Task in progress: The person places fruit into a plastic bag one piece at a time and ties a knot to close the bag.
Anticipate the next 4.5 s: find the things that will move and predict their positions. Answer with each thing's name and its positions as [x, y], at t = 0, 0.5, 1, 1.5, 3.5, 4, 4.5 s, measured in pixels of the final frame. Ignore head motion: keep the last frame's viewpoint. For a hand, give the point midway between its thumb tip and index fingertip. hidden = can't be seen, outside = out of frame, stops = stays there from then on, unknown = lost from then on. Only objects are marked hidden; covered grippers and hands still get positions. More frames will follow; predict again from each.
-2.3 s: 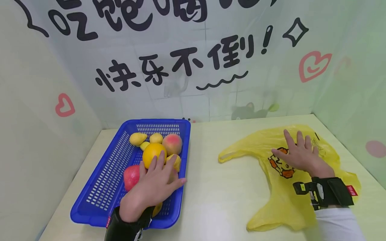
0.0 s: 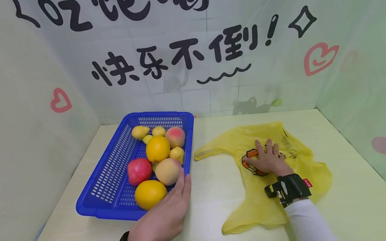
yellow plastic bag: [274, 173] [269, 174] [269, 173] [270, 170] [269, 158] [273, 156] [269, 157]
left hand: [184, 192] [195, 192] [227, 195] [230, 179] unknown

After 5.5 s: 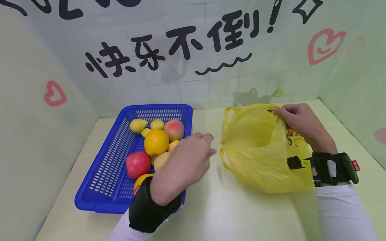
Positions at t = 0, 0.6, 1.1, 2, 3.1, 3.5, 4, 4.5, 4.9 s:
yellow plastic bag: [267, 150] [269, 152] [267, 152] [262, 151] [258, 151] [254, 151] [256, 148] [257, 144] [259, 142]
orange: [156, 143] [156, 143] [158, 142] [158, 140] [234, 123] [248, 136] [251, 152] [246, 161] [247, 157]
left hand: [211, 149] [171, 132] [166, 143] [165, 133] [233, 120] [245, 135] [250, 161] [253, 163] [242, 167]
right hand: [271, 117] [273, 120] [271, 121] [267, 117] [261, 112] [259, 111] [266, 110] [274, 107] [280, 105]

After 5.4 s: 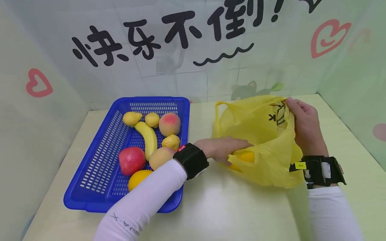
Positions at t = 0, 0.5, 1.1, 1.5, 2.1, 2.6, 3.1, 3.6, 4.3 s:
red-blushed peach: [169, 125] [169, 125] [169, 125] [169, 125] [169, 125] [172, 125] [172, 125] [172, 125] [171, 110]
left hand: [242, 158] [246, 153] [236, 136] [203, 106] [174, 113] [172, 123] [173, 122] [173, 122] [169, 108]
right hand: [278, 104] [285, 108] [289, 107] [292, 108] [291, 108] [292, 108] [290, 108] [286, 105] [287, 106]

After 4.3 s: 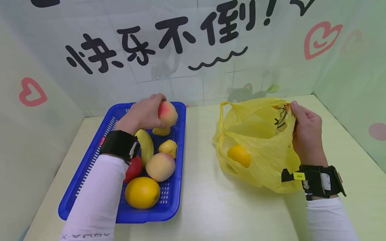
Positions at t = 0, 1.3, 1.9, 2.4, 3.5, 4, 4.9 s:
red-blushed peach: [166, 114] [237, 109] [257, 123] [261, 128] [266, 136] [269, 136] [263, 133]
left hand: [165, 113] [232, 109] [250, 123] [259, 122] [259, 136] [261, 136] [260, 129]
right hand: [282, 108] [283, 104] [282, 103] [282, 103] [281, 106] [284, 106] [287, 101]

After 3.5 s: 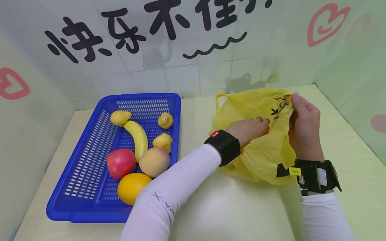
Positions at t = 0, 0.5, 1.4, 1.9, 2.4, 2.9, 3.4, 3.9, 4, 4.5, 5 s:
yellow plastic bag: [257, 139] [257, 139] [262, 135] stops
pale peach: [154, 162] [154, 162] [154, 162] [154, 162] [154, 162] [153, 162] [153, 162] [153, 162] [153, 161] [151, 156] [168, 131]
left hand: [258, 130] [260, 129] [259, 122] [224, 109] [171, 133] [161, 156] [163, 165] [162, 165] [161, 165] [159, 156] [177, 125]
right hand: [283, 98] [285, 98] [289, 93] [293, 92] [293, 92] [293, 92] [291, 93] [293, 93] stops

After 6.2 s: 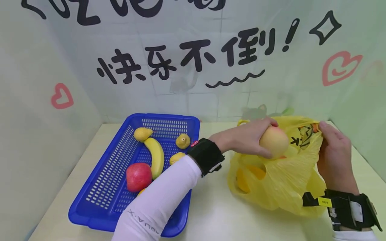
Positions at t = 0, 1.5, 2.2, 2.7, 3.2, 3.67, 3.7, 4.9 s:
pale peach: [273, 143] [269, 153] [267, 155] [268, 160] [267, 160] [265, 161] [265, 161] [259, 162]
left hand: [269, 139] [265, 147] [267, 150] [262, 155] [261, 159] [260, 160] [260, 161] [230, 134]

